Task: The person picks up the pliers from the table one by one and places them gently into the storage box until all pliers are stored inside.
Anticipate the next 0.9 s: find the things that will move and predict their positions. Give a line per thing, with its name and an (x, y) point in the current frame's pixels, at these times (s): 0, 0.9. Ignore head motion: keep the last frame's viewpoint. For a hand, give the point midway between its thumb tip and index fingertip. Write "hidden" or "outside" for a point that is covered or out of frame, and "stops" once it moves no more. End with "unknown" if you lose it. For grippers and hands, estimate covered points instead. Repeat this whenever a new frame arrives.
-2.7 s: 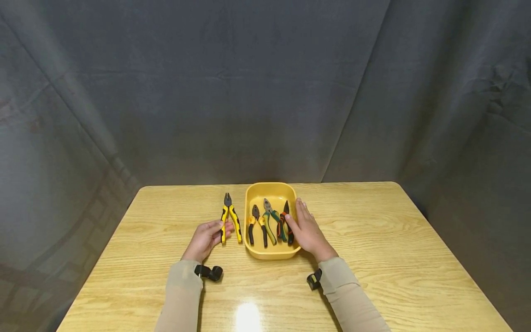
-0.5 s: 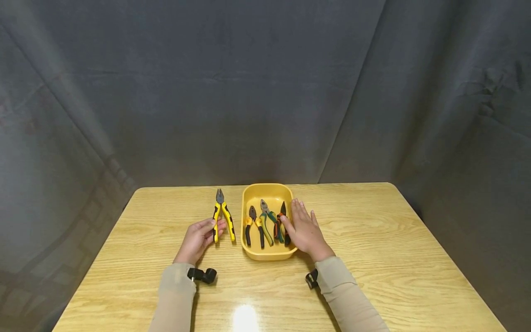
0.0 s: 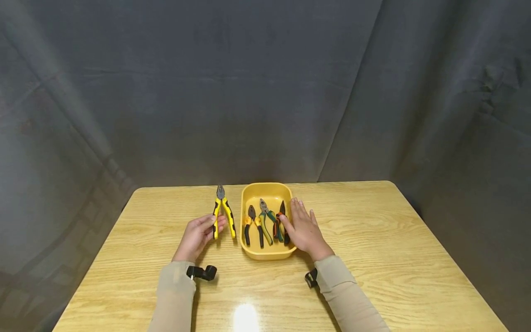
yellow pliers with black grip patches: (222, 209) (233, 204)
left hand: (219, 218) (230, 214)

